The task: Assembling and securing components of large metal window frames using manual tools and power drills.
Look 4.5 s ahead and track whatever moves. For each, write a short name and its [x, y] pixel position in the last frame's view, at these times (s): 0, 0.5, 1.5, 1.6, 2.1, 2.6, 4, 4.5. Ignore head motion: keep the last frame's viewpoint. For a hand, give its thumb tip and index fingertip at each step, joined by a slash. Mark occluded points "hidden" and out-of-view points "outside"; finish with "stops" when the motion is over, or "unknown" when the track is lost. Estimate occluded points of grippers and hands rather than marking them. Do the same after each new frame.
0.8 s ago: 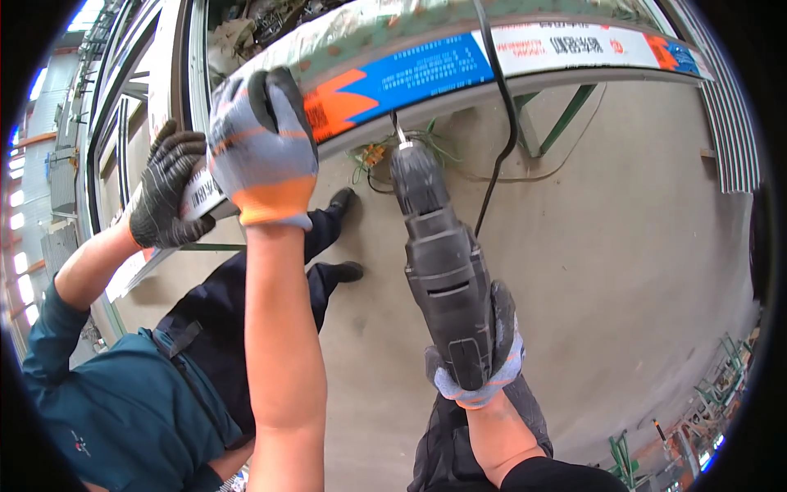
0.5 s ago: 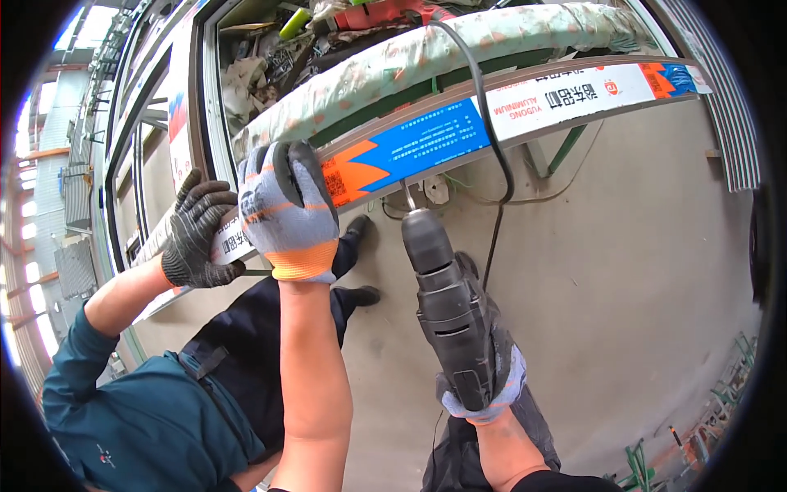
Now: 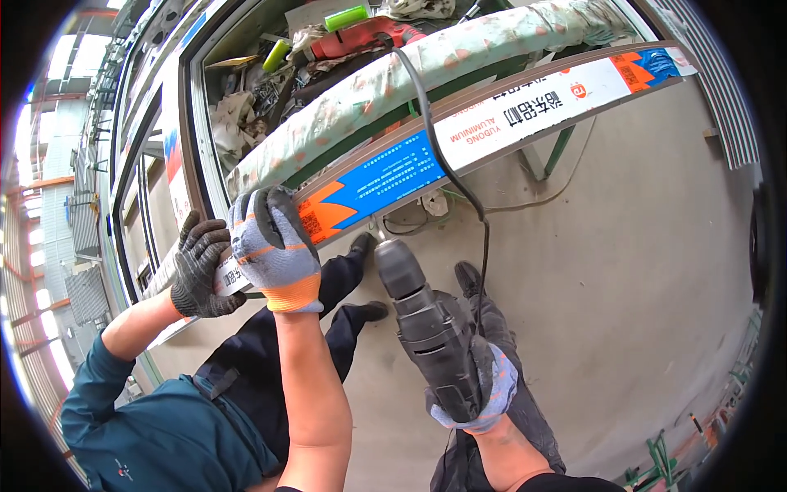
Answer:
black corded power drill: [430, 335] [426, 332] [422, 324] [424, 325] [421, 323] [420, 320] [750, 245] hidden
left hand: [345, 209]/[322, 183] [269, 260]/[252, 220] [245, 291]/[232, 243] [244, 291]/[232, 243] [243, 292]/[232, 242] [329, 219]/[312, 202] [732, 330]/[745, 287] unknown
right hand: [436, 372]/[457, 344] [438, 377]/[446, 357] [259, 218]/[267, 207] [262, 222]/[270, 210] [431, 360]/[454, 335] [418, 364]/[443, 325] [746, 303]/[746, 279] unknown

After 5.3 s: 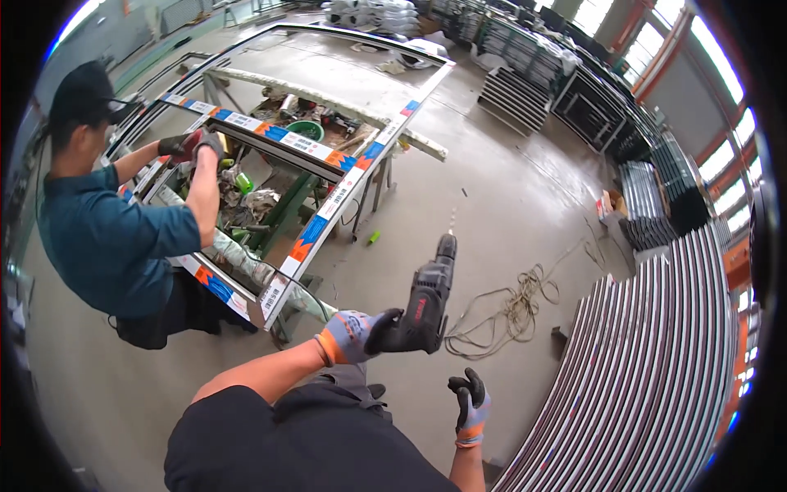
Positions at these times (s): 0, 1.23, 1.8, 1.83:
black corded power drill: [427, 303] [303, 177] [266, 200] [268, 201]
left hand: [380, 343]/[394, 316] [318, 200]/[295, 196] [290, 217]/[269, 216] [288, 218]/[267, 218]
right hand: [463, 386]/[467, 371] [540, 283]/[537, 287] [524, 277]/[522, 283] [524, 277]/[522, 283]

